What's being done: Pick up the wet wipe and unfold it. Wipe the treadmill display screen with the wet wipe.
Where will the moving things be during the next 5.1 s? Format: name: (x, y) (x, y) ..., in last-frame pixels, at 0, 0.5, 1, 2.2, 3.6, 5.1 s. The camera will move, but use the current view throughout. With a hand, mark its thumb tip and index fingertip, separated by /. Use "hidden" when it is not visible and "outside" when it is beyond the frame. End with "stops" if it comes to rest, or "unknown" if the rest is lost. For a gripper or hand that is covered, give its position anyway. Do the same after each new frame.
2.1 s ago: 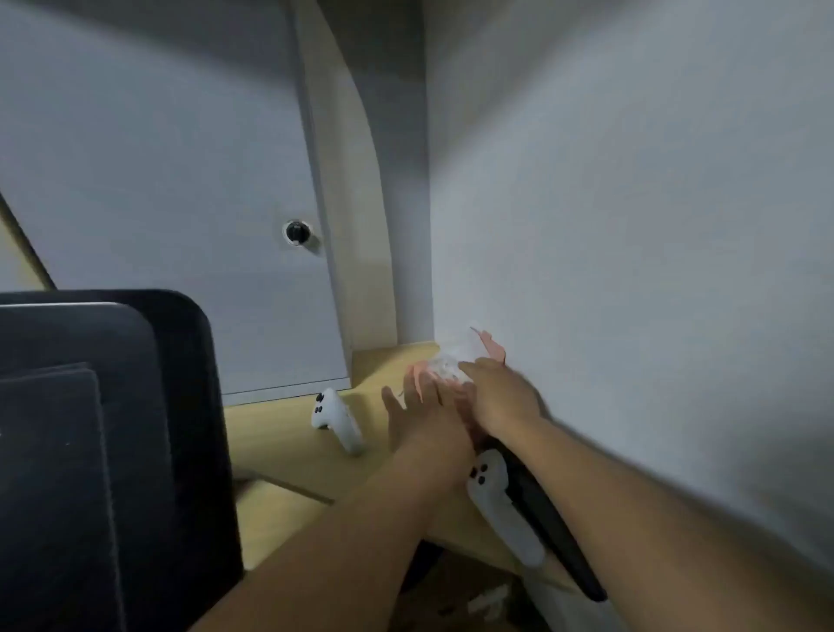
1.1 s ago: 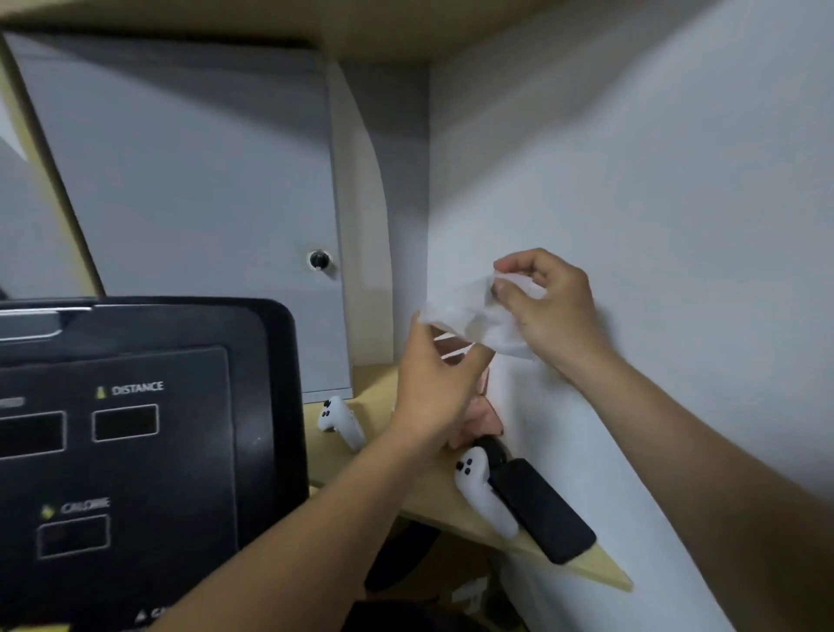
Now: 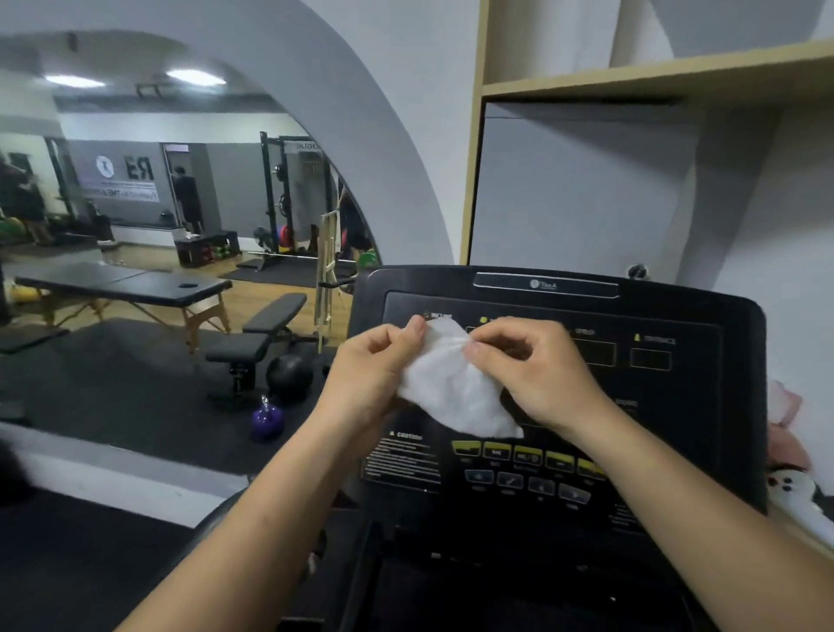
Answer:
white wet wipe: (452, 381) (404, 383) (390, 358) (394, 325) (392, 330) (410, 302)
left hand: (427, 323)/(421, 357) (354, 322)/(367, 352) (368, 343)/(353, 358) (344, 365)/(349, 351) (334, 365)/(356, 363) (361, 329)/(359, 319)
right hand: (466, 348)/(462, 350) (426, 344)/(424, 341) (415, 291)/(417, 278) (380, 350)/(370, 294) (376, 355)/(362, 305) (397, 312)/(396, 262)

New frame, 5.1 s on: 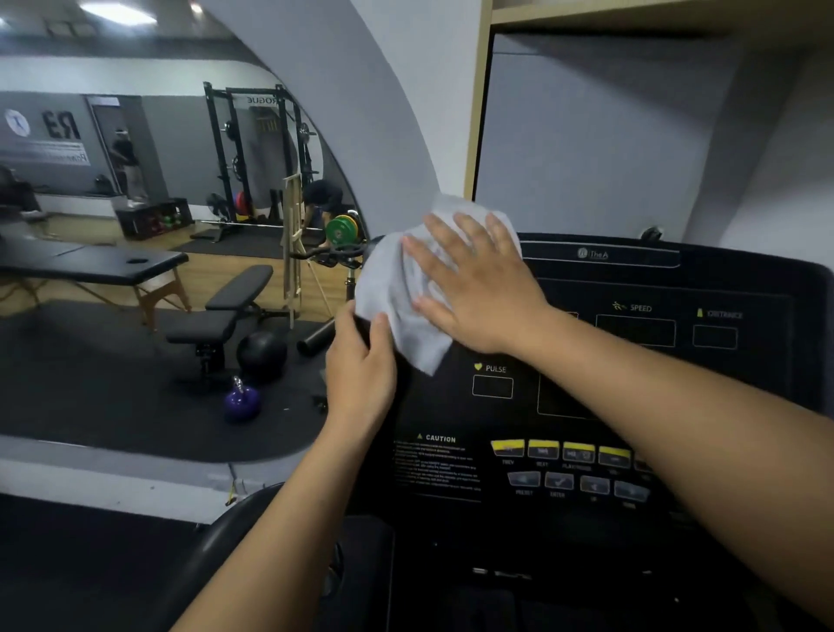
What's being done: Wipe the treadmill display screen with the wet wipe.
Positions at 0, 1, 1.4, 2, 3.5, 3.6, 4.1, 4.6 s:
white wet wipe: (433, 279) (417, 281) (409, 272) (473, 277) (546, 260) (519, 261) (600, 266) (525, 275)
left hand: (375, 315)/(368, 301) (367, 318)/(368, 309) (371, 313)/(357, 292) (371, 313)/(355, 292) (404, 243)/(403, 220) (419, 218)/(423, 208) (422, 217)/(422, 238) (426, 220)/(423, 246)
right hand: (418, 292)/(412, 230) (406, 323)/(387, 274) (405, 263)/(435, 240) (483, 279)/(503, 242) (496, 240)/(525, 238) (465, 243)/(494, 235) (556, 245)/(586, 251) (491, 267)/(504, 230)

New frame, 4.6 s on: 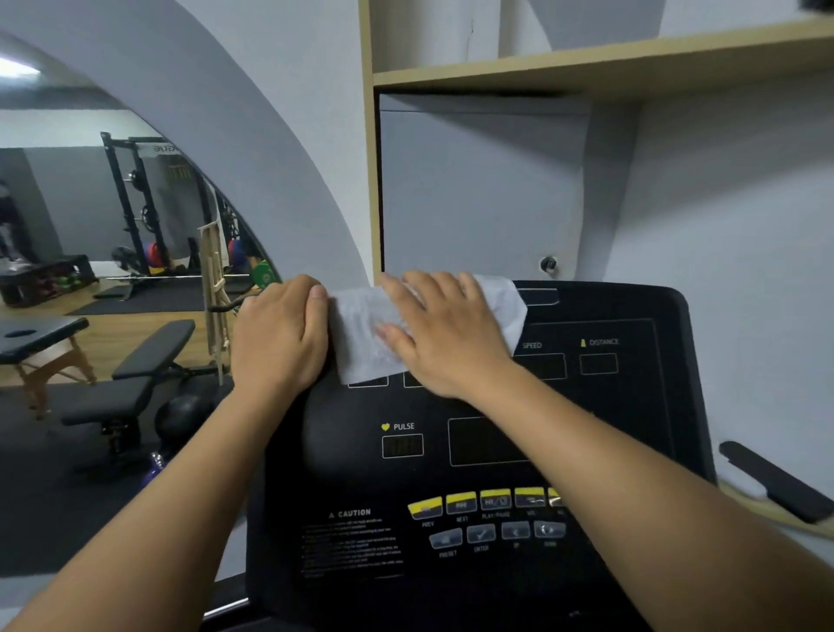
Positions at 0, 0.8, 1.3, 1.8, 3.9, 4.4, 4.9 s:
white wet wipe: (424, 326) (558, 322) (556, 349) (587, 374) (650, 348) (648, 459) (639, 455)
right hand: (388, 323)/(399, 282) (521, 318)/(528, 268) (509, 364)/(526, 300) (541, 381)/(565, 322) (635, 365)/(671, 322) (629, 473)/(646, 415) (591, 466)/(608, 405)

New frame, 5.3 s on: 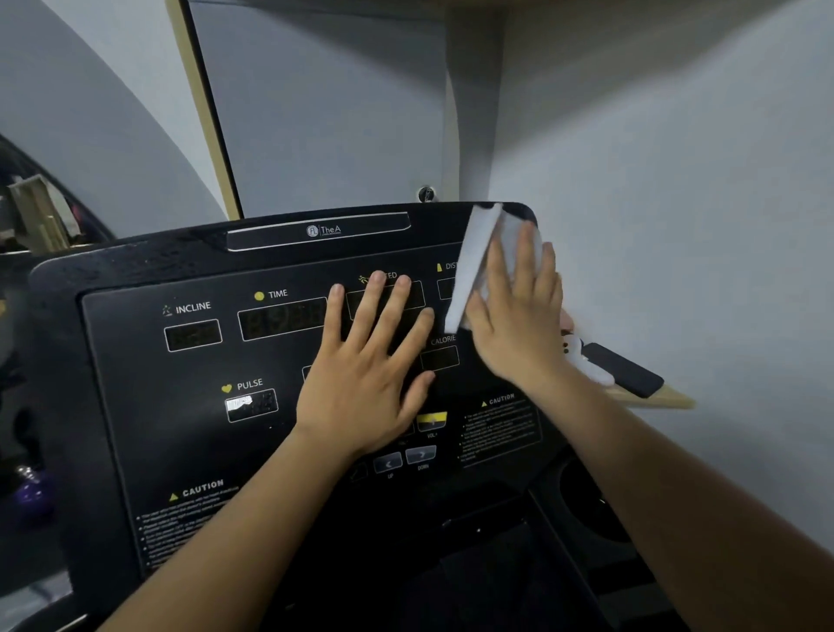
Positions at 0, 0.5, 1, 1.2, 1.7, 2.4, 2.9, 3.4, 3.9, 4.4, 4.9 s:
white wet wipe: (496, 267) (497, 268) (493, 286) (500, 379) (507, 344) (479, 368) (440, 319) (399, 306) (378, 347) (340, 388) (297, 426)
left hand: (427, 370)/(418, 310) (428, 369)/(417, 309) (425, 371)/(410, 307) (422, 365)/(409, 305) (421, 364)/(408, 308) (421, 396)/(429, 340) (380, 345)/(387, 293) (351, 337)/(365, 288) (347, 370)/(337, 339) (310, 437)/(300, 370) (266, 478)/(250, 408)
right hand: (470, 290)/(497, 234) (479, 284)/(502, 228) (465, 311)/(490, 247) (451, 406)/(463, 336) (472, 356)/(504, 300) (421, 401)/(435, 326) (398, 358)/(408, 281) (406, 327)/(402, 271) (381, 372)/(370, 316) (355, 424)/(332, 367) (319, 465)/(291, 404)

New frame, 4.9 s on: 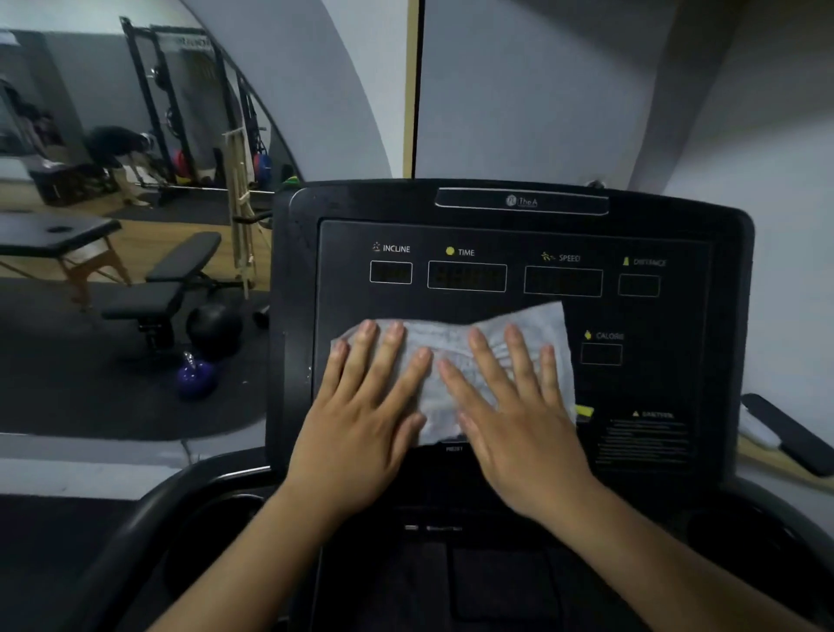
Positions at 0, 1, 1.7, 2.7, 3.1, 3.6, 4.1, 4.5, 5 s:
white wet wipe: (451, 375) (390, 274) (378, 355) (412, 391) (437, 452) (478, 459) (517, 446) (577, 375) (659, 386)
left hand: (416, 411)/(417, 347) (357, 311)/(347, 246) (339, 396)/(331, 331) (379, 439)/(384, 371) (425, 523)/(415, 438) (455, 524)/(456, 445) (474, 479)/(499, 432) (556, 416)/(569, 359) (640, 427)/(651, 373)
right hand: (462, 416)/(450, 355) (390, 308)/(380, 247) (361, 421)/(355, 347) (410, 446)/(405, 384) (427, 536)/(431, 457) (466, 539)/(470, 463) (563, 479)/(535, 444) (608, 406)/(589, 375) (690, 411)/(672, 369)

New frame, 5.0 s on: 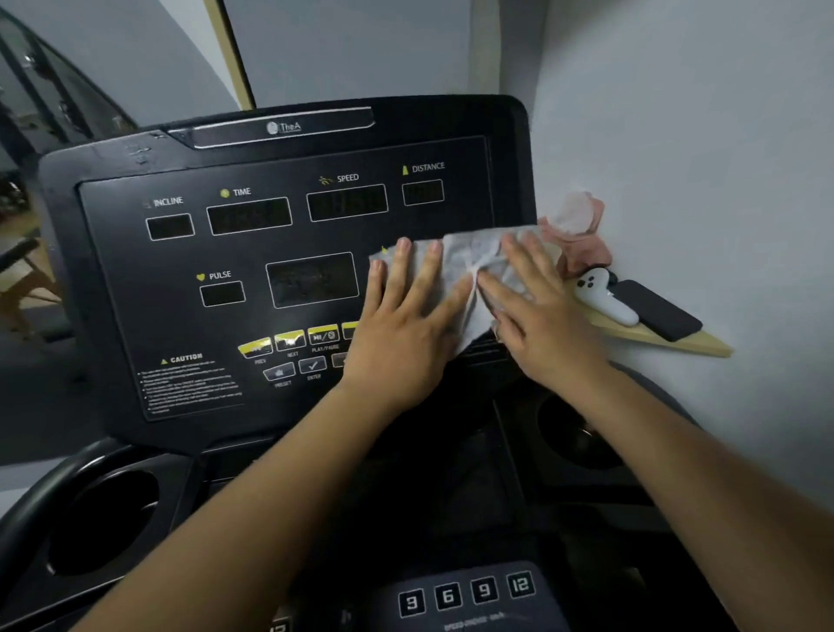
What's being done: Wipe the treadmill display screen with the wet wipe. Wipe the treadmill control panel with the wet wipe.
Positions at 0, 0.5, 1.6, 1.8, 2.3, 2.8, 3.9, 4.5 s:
white wet wipe: (467, 287) (460, 334) (217, 369) (176, 361) (148, 376) (183, 395) (400, 408) (207, 442)
left hand: (453, 328)/(460, 276) (436, 376)/(448, 329) (204, 415)/(193, 362) (148, 402)/(141, 362) (133, 399)/(114, 356) (179, 405)/(189, 392) (378, 486)/(372, 413) (183, 494)/(196, 460)
right hand: (494, 303)/(479, 269) (495, 359)/(473, 329) (234, 418)/(229, 363) (184, 414)/(176, 355) (148, 448)/(148, 379) (200, 489)/(214, 444) (431, 447)/(433, 403) (204, 508)/(209, 433)

